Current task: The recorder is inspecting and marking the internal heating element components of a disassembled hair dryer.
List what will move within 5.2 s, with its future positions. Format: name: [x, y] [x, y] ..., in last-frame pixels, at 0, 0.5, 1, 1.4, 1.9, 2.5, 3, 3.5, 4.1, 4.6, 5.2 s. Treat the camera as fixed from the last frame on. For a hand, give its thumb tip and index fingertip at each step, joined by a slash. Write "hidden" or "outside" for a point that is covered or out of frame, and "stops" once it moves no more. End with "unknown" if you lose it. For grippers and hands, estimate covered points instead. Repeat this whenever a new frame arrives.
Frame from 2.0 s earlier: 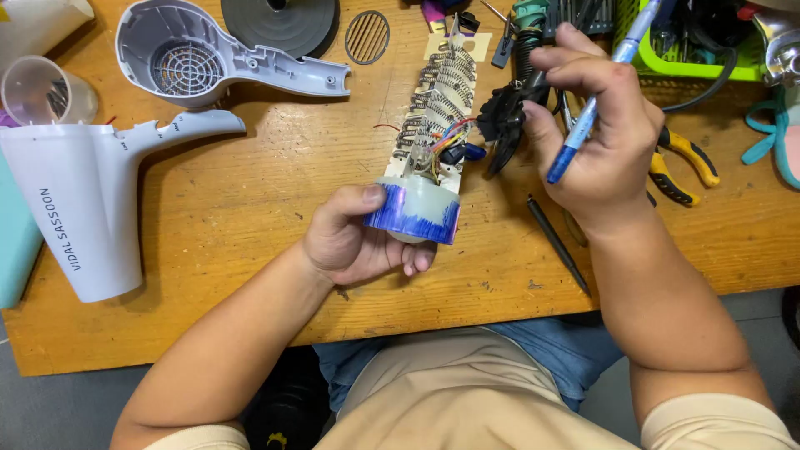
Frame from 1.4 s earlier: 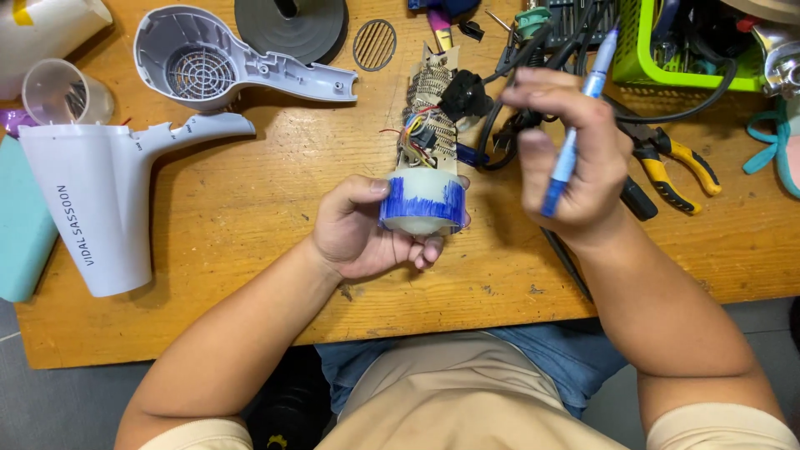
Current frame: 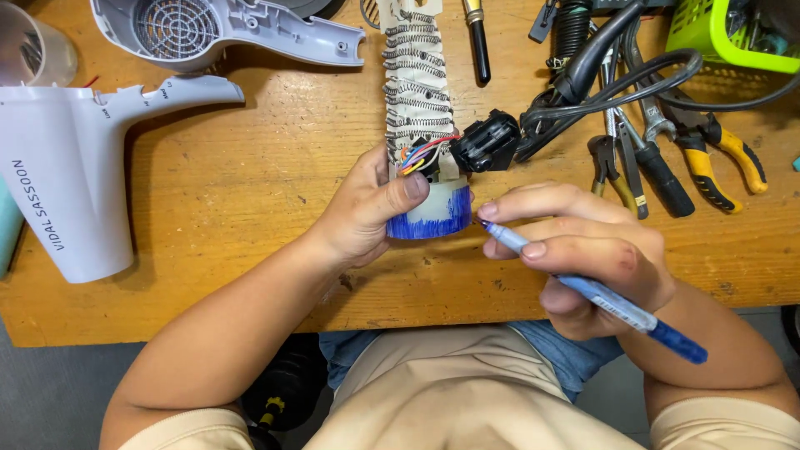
blue marker pen: [592, 291] [585, 242] [585, 244] [581, 247] [578, 234] [579, 239] [585, 234] [583, 235] [579, 228] [577, 239] [572, 233]
left hand: [424, 185]/[442, 156] [420, 204]/[448, 145] [416, 207]/[452, 138] [418, 201]/[451, 137] [417, 201]/[451, 139] [421, 202]/[452, 142] [425, 200]/[450, 155] [431, 199]/[449, 155] [440, 186]/[453, 148] [427, 179]/[452, 141] [431, 180]/[454, 137]
right hand: [557, 301]/[536, 256] [524, 240]/[514, 212] [518, 241]/[512, 217] [516, 253]/[502, 225] [513, 234]/[506, 206] [511, 244]/[499, 218] [514, 241]/[504, 214] [517, 233]/[509, 206] [515, 226]/[506, 206] [504, 243]/[495, 222] [504, 229]/[497, 205]

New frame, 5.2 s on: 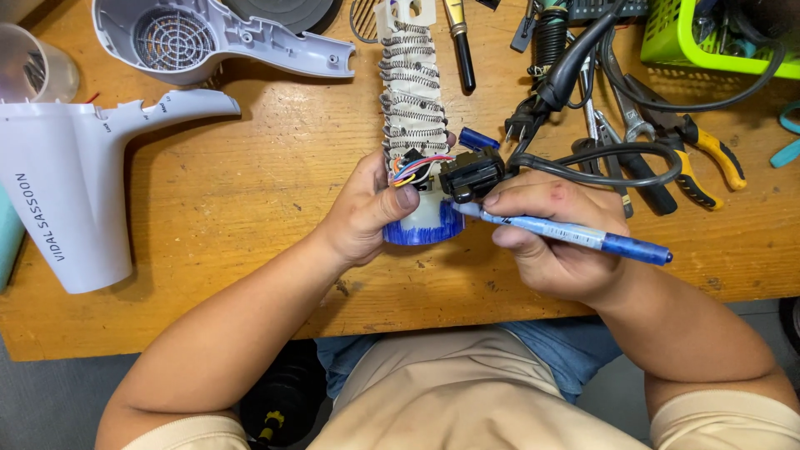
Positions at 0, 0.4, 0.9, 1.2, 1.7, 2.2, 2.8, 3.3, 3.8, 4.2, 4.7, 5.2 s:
hair dryer heating element assembly with blue-marked ring and attached cord: [415, 122] [413, 125] [439, 140] [435, 138] [423, 125] stops
blue marker pen: [560, 231] [560, 235] [581, 207] [575, 206] [575, 223] [562, 233] [558, 236] [558, 231] [558, 228] [557, 234] stops
left hand: [425, 185]/[447, 145] [427, 186]/[443, 150] [446, 207]/[450, 141] [440, 205]/[448, 136] [431, 197]/[436, 121] [433, 208]/[435, 118] [430, 201]/[433, 120] stops
right hand: [496, 228]/[489, 208] [498, 232]/[490, 213] [528, 219]/[511, 210] [529, 217]/[511, 209] [519, 227]/[507, 204] [504, 235]/[489, 221] [487, 237]/[483, 221] [490, 233]/[488, 215] [491, 223]/[488, 208] [489, 235]/[487, 224] [489, 236]/[487, 227] [494, 233]/[491, 220]

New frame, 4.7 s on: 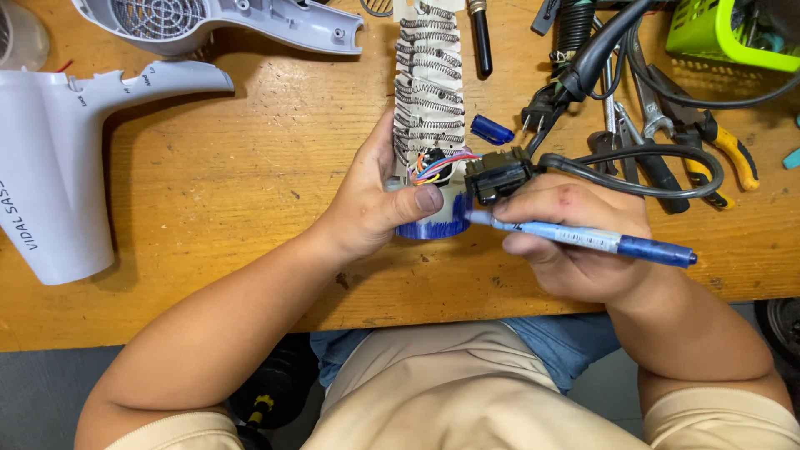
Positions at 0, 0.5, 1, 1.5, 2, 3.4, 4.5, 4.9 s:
hair dryer heating element assembly with blue-marked ring and attached cord: [430, 117] [433, 115] [430, 111] [429, 107] [429, 111] [428, 112] [472, 145] [473, 153]
blue marker pen: [579, 238] [581, 237] [571, 239] [573, 235] [576, 234] [576, 235] [632, 164] [637, 160]
left hand: [441, 193]/[439, 105] [443, 193]/[442, 108] [440, 186]/[440, 105] [442, 182]/[436, 104] [444, 189]/[436, 106] [446, 191]/[436, 104] [457, 239]/[476, 140] [468, 217]/[485, 119]
right hand: [506, 237]/[500, 225] [511, 233]/[504, 217] [507, 230]/[504, 208] [506, 230]/[502, 213] [506, 229]/[504, 218] [507, 232]/[499, 215] [603, 179]/[557, 175] [623, 174]/[575, 168]

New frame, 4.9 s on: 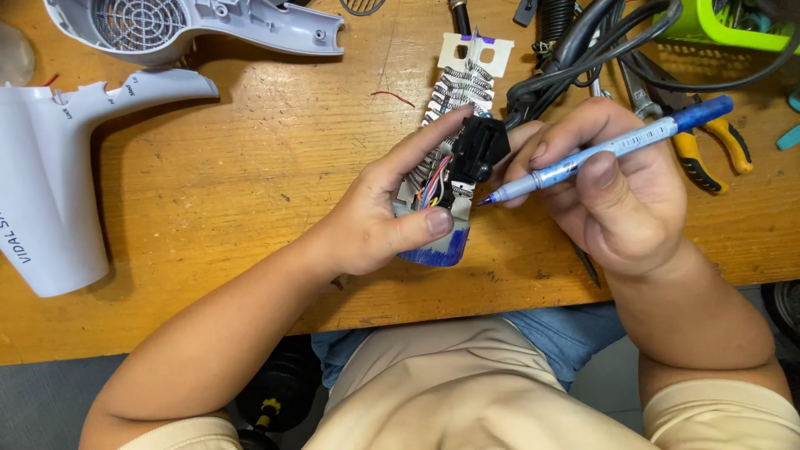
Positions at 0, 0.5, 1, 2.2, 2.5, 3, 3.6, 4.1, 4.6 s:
hair dryer heating element assembly with blue-marked ring and attached cord: [450, 150] [436, 136] [396, 124] [392, 128] [391, 129] [397, 129] [395, 127] [400, 122] [399, 106]
blue marker pen: [606, 151] [591, 163] [544, 220] [536, 226] [531, 239] [535, 236] [533, 227] [532, 233] [528, 222]
left hand: [446, 214]/[462, 115] [429, 181]/[444, 122] [392, 160]/[407, 92] [393, 170]/[405, 93] [391, 170]/[407, 93] [398, 173]/[410, 97] [394, 173]/[409, 97] [399, 173]/[411, 98] [400, 161]/[412, 91]
right hand: [591, 166]/[548, 162] [555, 181]/[521, 171] [487, 224]/[475, 201] [479, 229]/[469, 211] [470, 249]/[461, 225] [473, 243]/[469, 217] [472, 232]/[464, 205] [467, 239]/[463, 215] [468, 226]/[461, 203]

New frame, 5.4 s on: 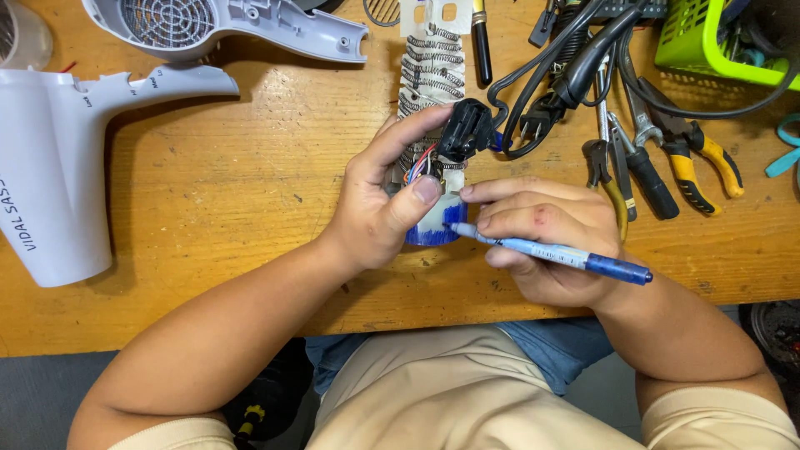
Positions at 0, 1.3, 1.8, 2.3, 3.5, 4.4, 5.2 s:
left hand: [434, 181]/[443, 113] [444, 182]/[454, 112] [443, 188]/[451, 116] [441, 188]/[450, 119] [447, 191]/[449, 119] stops

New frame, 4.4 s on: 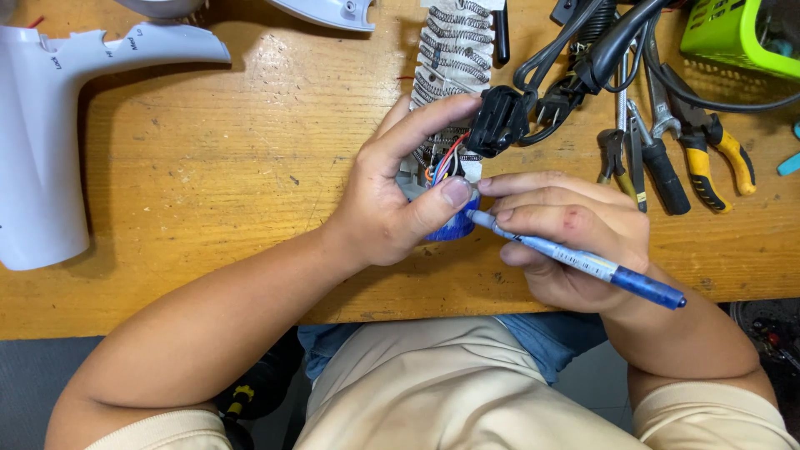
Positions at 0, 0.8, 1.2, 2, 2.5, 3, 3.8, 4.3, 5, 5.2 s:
hair dryer heating element assembly with blue-marked ring and attached cord: [448, 112] [448, 113] [457, 90] [450, 91] [447, 96] [449, 94] [454, 81] [448, 86] stops
blue marker pen: [575, 257] [569, 265] [587, 250] [582, 242] [577, 242] [576, 245] [578, 252] [581, 246] [573, 248] [572, 247]
left hand: [464, 183]/[471, 102] [464, 184]/[471, 103] [481, 184]/[484, 92] [480, 184]/[486, 91] [475, 180]/[482, 90] [476, 180]/[482, 88] [486, 180]/[490, 82] [489, 184]/[488, 80] [486, 177]/[485, 75] [485, 177]/[486, 76]
right hand: [510, 256]/[501, 225] [501, 262]/[495, 230] [519, 245]/[512, 216] [516, 237]/[508, 209] [515, 242]/[504, 212] [509, 239]/[499, 212] [507, 247]/[500, 211] [512, 240]/[503, 207] [503, 242]/[494, 207] [502, 240]/[494, 206]

